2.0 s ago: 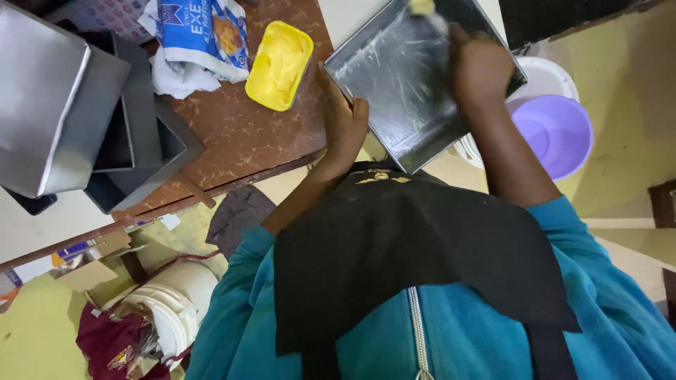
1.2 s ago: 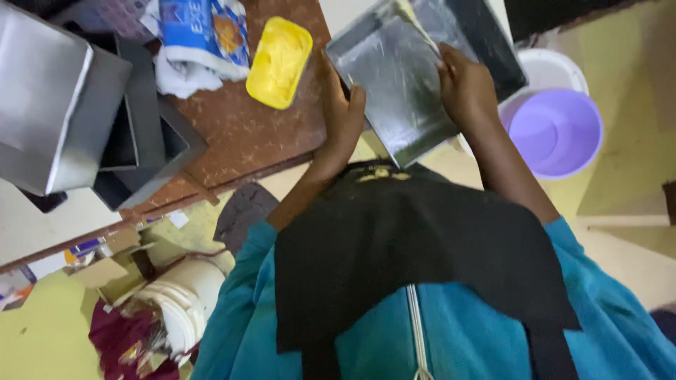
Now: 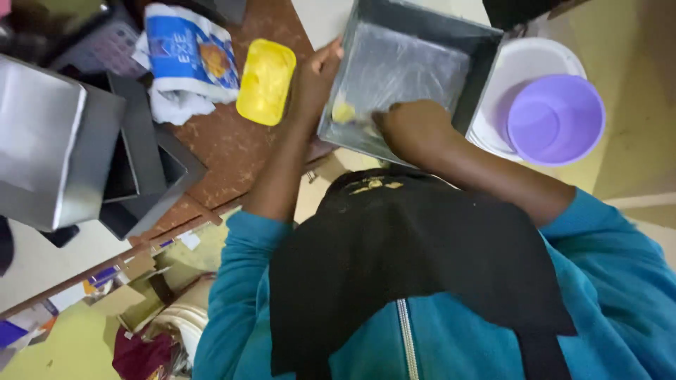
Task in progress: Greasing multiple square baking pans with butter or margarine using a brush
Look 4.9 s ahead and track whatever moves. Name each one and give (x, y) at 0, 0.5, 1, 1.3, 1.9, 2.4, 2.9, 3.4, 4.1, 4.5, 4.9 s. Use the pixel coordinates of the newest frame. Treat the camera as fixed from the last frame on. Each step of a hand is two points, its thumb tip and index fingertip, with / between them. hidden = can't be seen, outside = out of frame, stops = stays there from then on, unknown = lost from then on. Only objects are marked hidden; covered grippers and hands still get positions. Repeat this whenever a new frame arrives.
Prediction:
square metal baking pan: (407, 82) (408, 81) (459, 52) outside outside outside stops
square metal baking pan: hidden hidden outside outside outside (430, 11) (393, 61) (374, 72) stops
pastry brush with pale handle: (359, 117) (467, 58) (530, 6) outside outside outside outside (312, 64) (301, 113) (389, 31) (417, 48)
left hand: (340, 48)/(344, 34) (340, 60)/(337, 42) (386, 21)/(380, 2) outside outside (348, 114)/(353, 116) (361, 131)/(354, 116) (293, 116)/(237, 108) (298, 119)/(242, 109) (291, 113)/(238, 116) (290, 111)/(235, 114)
right hand: (389, 117)/(392, 118) (470, 106)/(489, 117) (530, 65)/(531, 76) (627, 1)/(629, 14) outside outside (482, 27)/(467, 18) (358, 74)/(343, 59) (333, 106)/(328, 110) (433, 68)/(423, 49) (456, 74)/(455, 64)

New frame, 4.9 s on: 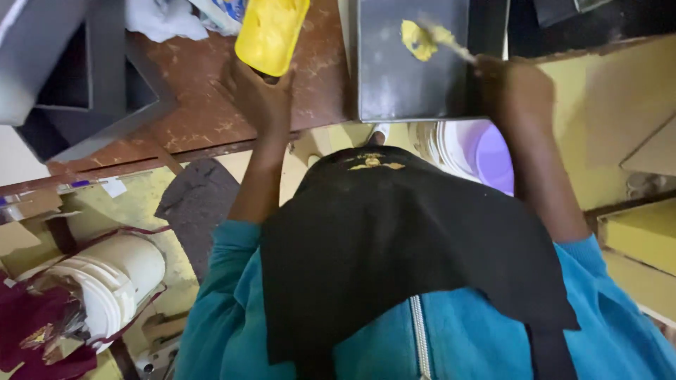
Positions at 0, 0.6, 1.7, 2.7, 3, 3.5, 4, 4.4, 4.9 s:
square metal baking pan: (431, 55) (431, 55) (428, 56) (446, 36) (449, 34) (449, 61) (444, 48) (439, 53) (438, 56)
pastry brush with pale handle: (449, 44) (435, 78) (422, 108) (421, 44) (404, 13) (401, 58) (419, 92) (427, 39) (383, 62)
left hand: (296, 68)/(235, 49) (297, 68)/(235, 50) (367, 64)/(344, 16) (391, 94)/(367, 43) (385, 89)/(369, 26) (373, 48)/outside (404, 125)/(353, 75) (359, 90)/(357, 48) (357, 45)/(379, 12)
right hand: (479, 82)/(478, 72) (482, 87)/(468, 93) (456, 107)/(455, 106) (444, 49)/(440, 49) (422, 34)/(426, 41) (417, 77)/(409, 82) (444, 91)/(457, 93) (441, 54)/(455, 71) (414, 74)/(412, 83)

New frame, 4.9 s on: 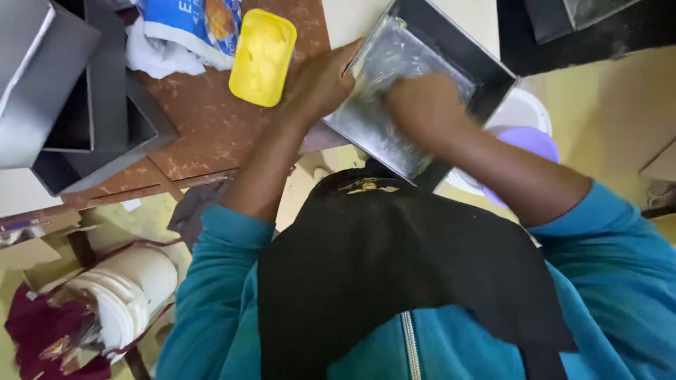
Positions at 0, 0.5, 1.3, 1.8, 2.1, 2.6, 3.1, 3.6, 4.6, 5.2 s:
square metal baking pan: (420, 90) (409, 81) (425, 85) (416, 76) (416, 76) (417, 67) (420, 64) (415, 71) (426, 79) (426, 67)
pastry brush with pale handle: (375, 87) (403, 96) (374, 100) (371, 73) (399, 54) (363, 81) (385, 66) (411, 42) (400, 42) (387, 80)
left hand: (346, 74)/(368, 42) (368, 139)/(337, 108) (349, 109)/(348, 75) (349, 97)/(306, 69) (350, 102)/(313, 66) (348, 99)/(310, 61) (351, 99)/(311, 61) (348, 96)/(309, 57) (356, 127)/(307, 102) (326, 88)/(334, 61)
right hand: (406, 98)/(405, 106) (436, 105)/(439, 117) (393, 105)/(403, 106) (399, 91)/(386, 79) (418, 83)/(414, 68) (395, 109)/(394, 91) (410, 94)/(408, 95) (428, 86)/(423, 63) (417, 75)/(414, 79) (417, 96)/(407, 89)

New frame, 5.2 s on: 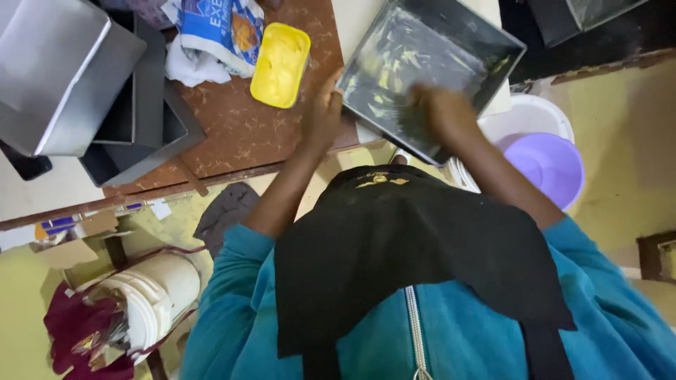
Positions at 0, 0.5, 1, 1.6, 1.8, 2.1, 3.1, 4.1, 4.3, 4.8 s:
square metal baking pan: (431, 72) (422, 77) (421, 77) (418, 76) (423, 76) (432, 93) (423, 71) (424, 77) (425, 77) (429, 94)
pastry brush with pale handle: (396, 87) (388, 69) (366, 100) (423, 48) (382, 69) (397, 77) (440, 19) (415, 54) (383, 73) (385, 75)
left hand: (339, 94)/(346, 70) (361, 107)/(326, 77) (362, 109)/(347, 85) (356, 100)/(346, 78) (359, 101)/(333, 66) (368, 96)/(360, 60) (365, 117)/(324, 85) (363, 107)/(329, 69) (363, 103)/(330, 67) (365, 97)/(353, 50)
right hand: (425, 101)/(415, 95) (394, 87)/(397, 90) (390, 119)/(395, 111) (424, 72)/(425, 81) (406, 106)/(399, 90) (415, 92)/(418, 96) (445, 64)/(449, 71) (427, 93)/(423, 84) (409, 106)/(402, 92) (407, 93)/(408, 93)

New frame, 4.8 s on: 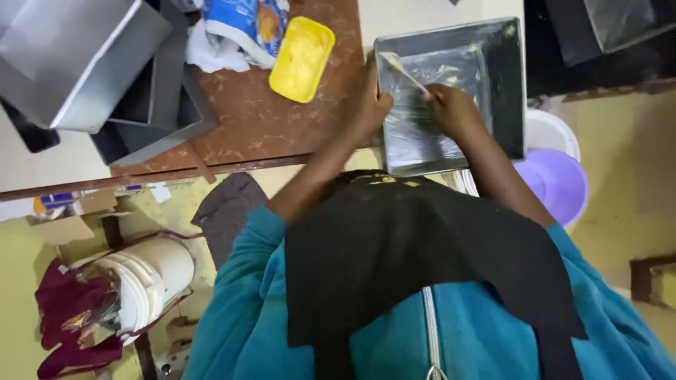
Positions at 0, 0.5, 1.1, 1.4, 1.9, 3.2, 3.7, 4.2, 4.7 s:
square metal baking pan: (450, 97) (433, 79) (431, 77) (433, 81) (431, 81) (427, 107) (429, 96) (424, 97) (472, 104)
pastry brush with pale handle: (407, 74) (431, 38) (425, 38) (451, 35) (469, 34) (408, 60) (396, 145) (442, 116) (549, 90)
left hand: (385, 94)/(377, 45) (364, 99)/(316, 79) (373, 109)/(332, 75) (372, 106)/(344, 70) (374, 102)/(354, 79) (382, 53)/(386, 31) (384, 47)/(383, 33) (381, 47)/(368, 56) (423, 74)/(413, 87)
right hand: (427, 94)/(428, 94) (449, 64)/(437, 68) (430, 75)/(431, 69) (456, 63)/(454, 60) (473, 59)/(469, 52) (432, 87)/(428, 82) (437, 150)/(435, 156) (470, 147)/(471, 140) (532, 133)/(535, 151)

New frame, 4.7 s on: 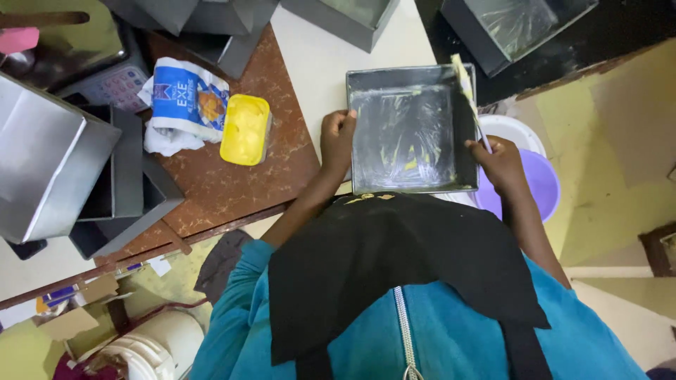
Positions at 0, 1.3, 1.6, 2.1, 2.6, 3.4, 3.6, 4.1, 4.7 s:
square metal baking pan: (412, 129) outside (511, 13) stops
square metal baking pan: (343, 17) outside (362, 24) (323, 80) (315, 98) stops
pastry brush with pale handle: (471, 103) hidden outside (403, 36) (306, 74) (265, 122) (260, 128) (267, 127) (337, 69)
yellow margarine tub: (245, 130) (245, 130) (245, 130) (245, 130) (248, 123) (261, 123) (259, 124) (258, 124) (231, 128)
left hand: (355, 115)/(351, 127) (378, 65)/(374, 59) (327, 69)/(300, 40) (308, 144)/(298, 125) (270, 152)/(219, 145) (279, 152)/(230, 141) (278, 153)/(230, 143) (277, 153)/(228, 142) (269, 148)/(203, 161)
right hand: (470, 143)/(477, 159) (603, 15)/(600, 12) (471, 35)/(460, 37) (420, 76)/(414, 71) (349, 98)/(350, 94) (301, 126)/(287, 118) (298, 143)/(295, 132) (305, 138)/(302, 131) (376, 90)/(371, 82)

